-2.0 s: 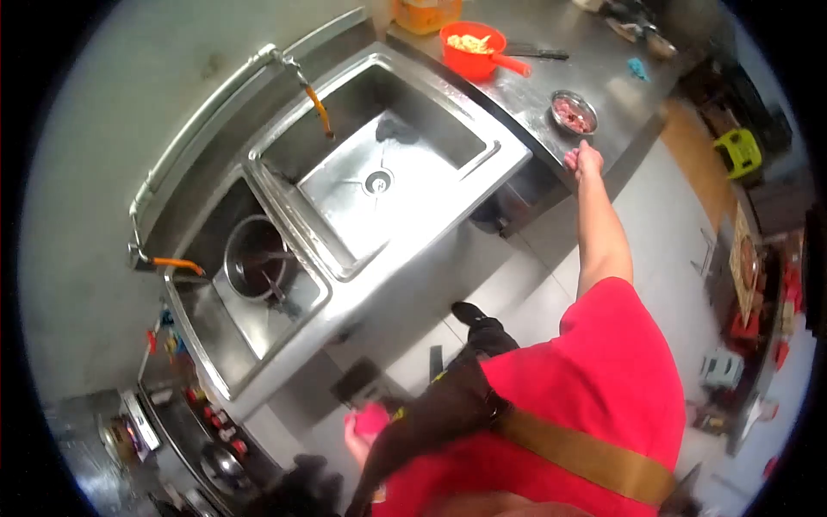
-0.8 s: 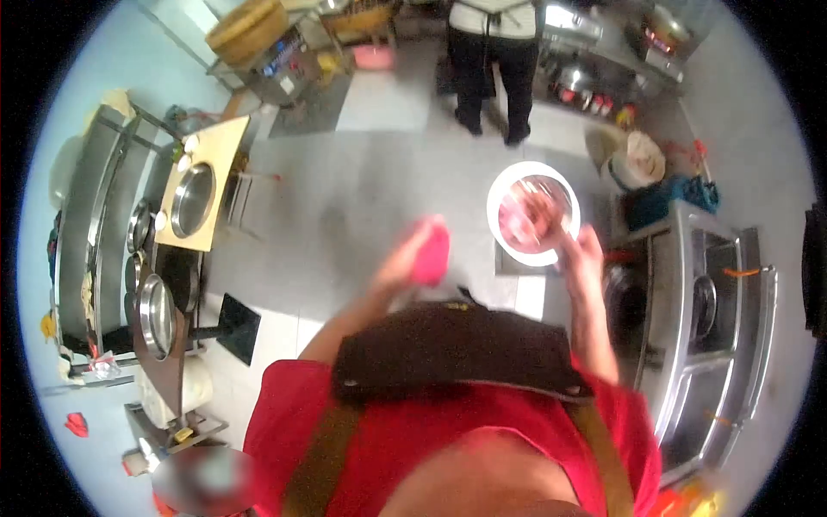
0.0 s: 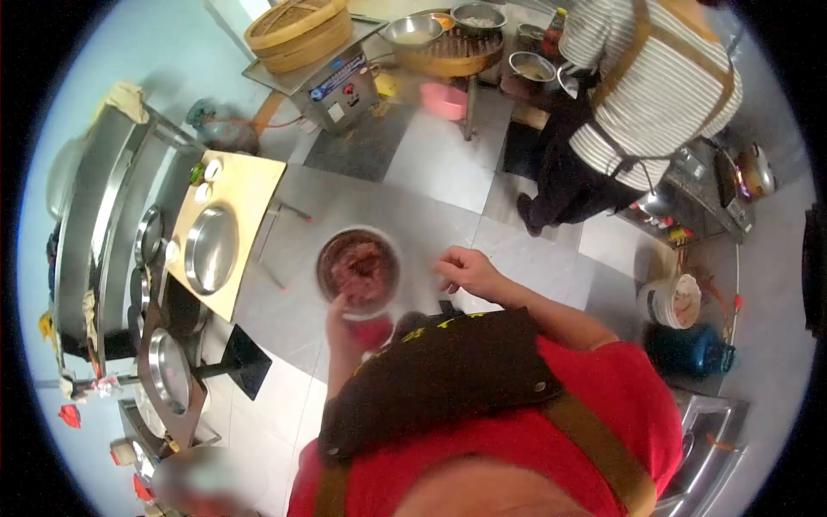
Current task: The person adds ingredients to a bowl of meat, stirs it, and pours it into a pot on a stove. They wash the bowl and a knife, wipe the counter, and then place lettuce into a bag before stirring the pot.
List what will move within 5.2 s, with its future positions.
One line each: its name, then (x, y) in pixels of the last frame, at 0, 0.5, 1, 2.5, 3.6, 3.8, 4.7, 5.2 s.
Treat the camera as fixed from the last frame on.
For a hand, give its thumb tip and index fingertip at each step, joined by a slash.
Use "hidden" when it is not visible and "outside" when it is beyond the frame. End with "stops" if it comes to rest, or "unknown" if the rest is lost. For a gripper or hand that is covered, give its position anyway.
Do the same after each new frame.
steel bowl of meat: (358, 270) (328, 100) (384, 35) outside outside outside outside outside
pink plastic scraper: (370, 331) (325, 141) (378, 62) (432, 3) (446, 4) (451, 5) outside outside
white soup spoon: hidden hidden hidden (619, 60) (630, 69) (631, 63) outside outside
left hand: (339, 294)/(357, 283) (306, 110)/(321, 113) (365, 37)/(378, 42) outside outside outside outside outside
right hand: (437, 267)/(437, 269) (454, 133)/(455, 139) (487, 69)/(488, 75) (622, 62)/(623, 65) (634, 73)/(633, 74) (637, 67)/(636, 68) outside outside

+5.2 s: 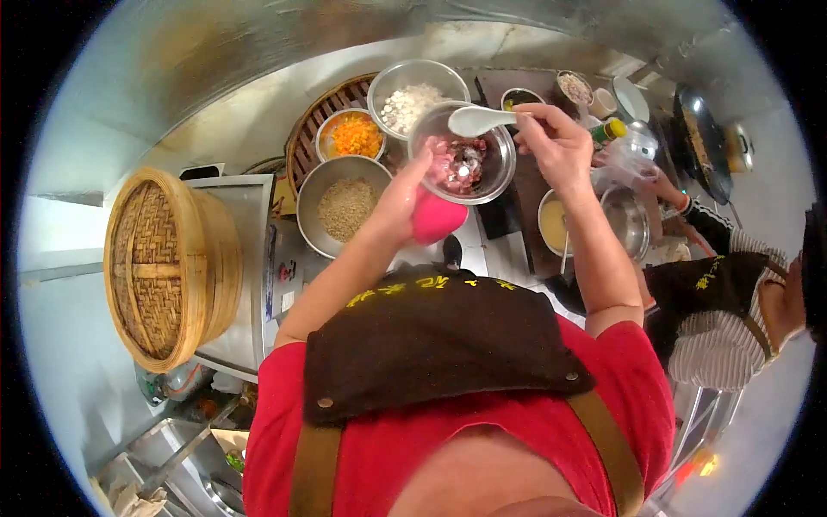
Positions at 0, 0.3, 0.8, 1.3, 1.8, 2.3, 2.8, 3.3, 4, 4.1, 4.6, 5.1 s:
steel bowl of meat: (461, 153) (462, 152) (463, 146) (465, 144) (465, 136) (470, 129) (472, 125) (445, 121) (478, 164) (506, 192) (619, 383) (648, 449)
pink plastic scraper: (438, 217) (441, 217) (440, 212) (443, 209) (446, 200) (448, 191) (457, 181) (453, 173) (445, 210) (464, 228) (588, 389) (633, 450)
white soup spoon: (483, 120) (495, 134) (507, 149) (511, 141) (503, 136) (504, 131) (649, 78) (628, 101) hidden hidden hidden hidden
left hand: (425, 147)/(447, 150) (428, 151)/(449, 153) (422, 143)/(444, 154) (426, 141)/(450, 148) (430, 134)/(451, 142) (432, 125)/(455, 135) (441, 121)/(453, 123) (422, 118)/(430, 126) (444, 149)/(463, 158) (474, 175)/(492, 186) (623, 371)/(614, 375) (656, 444)/(646, 445)
right hand: (525, 119)/(521, 113) (536, 138)/(533, 128) (550, 160)/(544, 150) (556, 160)/(551, 149) (543, 163)/(544, 157) (539, 162)/(542, 157) (667, 103)/(665, 104) (634, 107)/(632, 107) (637, 230)/(647, 220) (569, 303)/(584, 292) (522, 451)/(511, 454) (565, 491)/(564, 490)

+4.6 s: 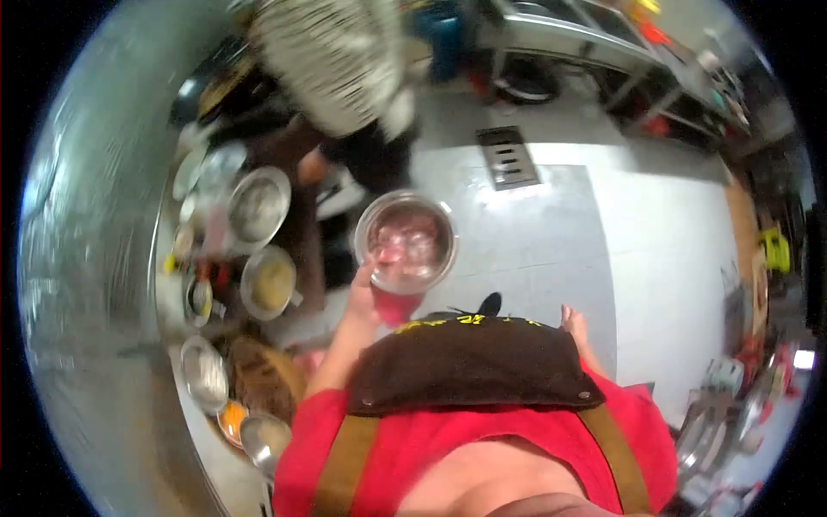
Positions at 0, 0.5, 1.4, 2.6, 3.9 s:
steel bowl of meat: (406, 242) (593, 109) (681, 87) (570, 17) (546, 11)
pink plastic scraper: (397, 305) (587, 141) (681, 102) (591, 32) (571, 22)
long steel ladle: hidden hidden hidden (552, 18) (530, 35)
left hand: (370, 255)/(400, 245) (581, 99)/(587, 111) (676, 79)/(677, 88) (576, 18)/(569, 20) (554, 10)/(545, 13)
right hand: (564, 307)/(567, 319) (653, 223)/(652, 223) (701, 212)/(700, 215) (558, 25)/(557, 25) (552, 38)/(546, 37)

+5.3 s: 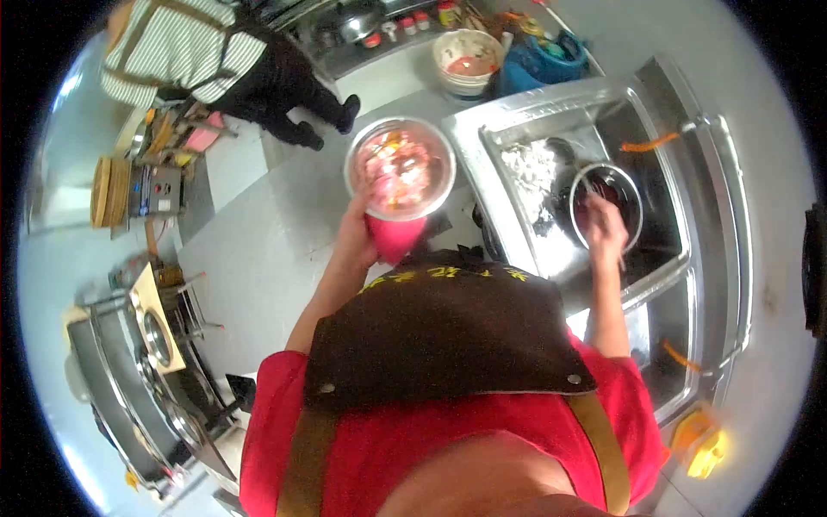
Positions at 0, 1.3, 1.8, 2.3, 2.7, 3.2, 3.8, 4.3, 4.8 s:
steel bowl of meat: (401, 168) (419, 127) (421, 135) (426, 135) (423, 134) (423, 134) (417, 130) (419, 138) (421, 137)
pink plastic scraper: (397, 235) (421, 191) (417, 195) (417, 196) (418, 195) (422, 193) (412, 192) stops
long steel ladle: (593, 198) (480, 167) (492, 156) (494, 160) (482, 169) (488, 161) (485, 168) stops
left hand: (364, 179)/(387, 169) (396, 141)/(421, 134) (394, 143)/(421, 140) (400, 147)/(421, 146) (410, 155)/(420, 144) (410, 152)/(424, 142) (395, 148)/(412, 143) stops
right hand: (597, 213)/(594, 198) (538, 234)/(528, 224) (561, 211)/(554, 198) (572, 228)/(568, 217) (547, 233)/(542, 226) (556, 213)/(551, 204) (569, 234)/(564, 227) (555, 231)/(547, 226) (560, 234)/(554, 226)

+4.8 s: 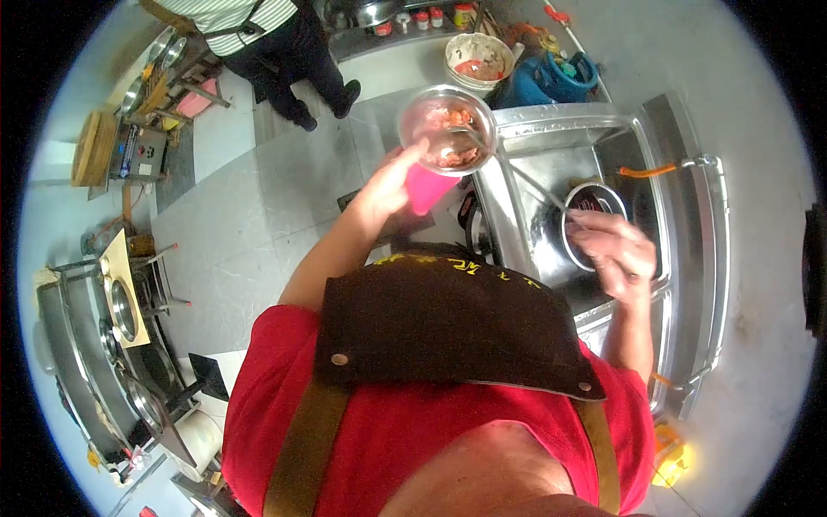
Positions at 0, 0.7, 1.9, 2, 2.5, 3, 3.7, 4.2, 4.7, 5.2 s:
steel bowl of meat: (447, 131) (456, 139) (444, 134) (448, 135) (457, 143) (457, 146) (446, 120) (415, 31) outside outside
pink plastic scraper: (429, 189) (435, 196) (429, 192) (431, 193) (433, 201) (433, 203) (427, 176) (384, 65) outside outside
long steel ladle: (523, 176) (523, 174) (528, 181) (521, 189) (528, 183) (537, 185) (537, 146) (446, 10) outside outside
left hand: (423, 142)/(436, 141) (431, 149)/(445, 148) (421, 144)/(436, 145) (423, 145)/(438, 147) (428, 150)/(441, 149) (431, 152)/(446, 154) (419, 124)/(440, 125) (391, 29)/(407, 39) outside outside
right hand: (586, 244)/(583, 236) (572, 233)/(568, 226) (587, 250)/(585, 242) (577, 251)/(574, 244) (570, 245)/(567, 237) (585, 251)/(586, 243) (586, 216)/(585, 207) (486, 47)/(473, 32) outside outside

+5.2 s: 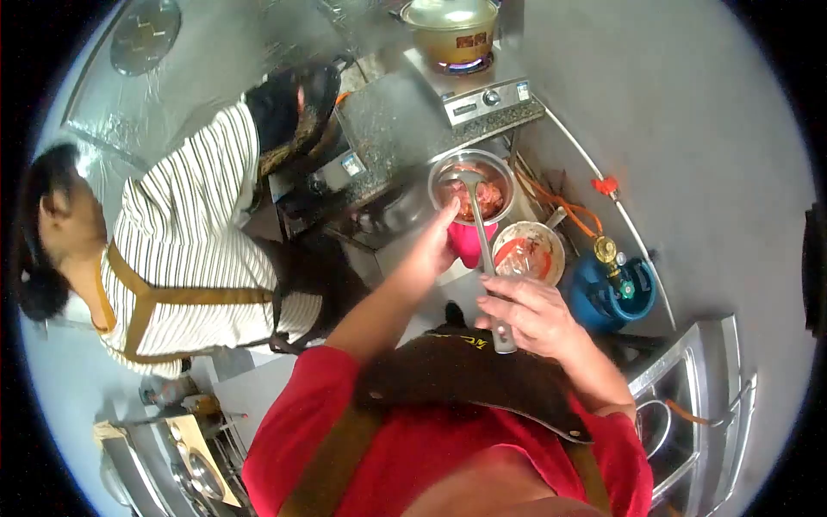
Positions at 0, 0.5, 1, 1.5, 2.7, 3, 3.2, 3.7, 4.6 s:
steel bowl of meat: (470, 187) (448, 144) (421, 122) (408, 108) (386, 80) (387, 80) (384, 84) (393, 87) (400, 34)
pink plastic scraper: (470, 243) (445, 191) (422, 165) (417, 149) (402, 112) (404, 113) (403, 116) (415, 119) (414, 67)
long steel ladle: (483, 246) (418, 170) (412, 137) (395, 166) (387, 127) (388, 129) (385, 130) (399, 132) (437, 25)
metal pot lid with black knob: (450, 10) (450, 10) (450, 10) (450, 10) (526, 33) (495, 77) (448, 97) (435, 98) (443, 50)
left hand: (453, 196)/(477, 198) (424, 147)/(453, 155) (395, 129)/(420, 136) (387, 116)/(411, 117) (371, 90)/(393, 90) (369, 90)/(389, 91) (368, 93)/(386, 95) (378, 97)/(396, 99) (390, 41)/(402, 44)
right hand: (494, 322)/(489, 304) (420, 225)/(395, 205) (419, 179)/(403, 161) (451, 85)/(441, 76) (539, 28)/(540, 24) (503, 89)/(499, 79) (446, 105)/(443, 103) (417, 104)/(418, 103) (463, 53)/(454, 42)

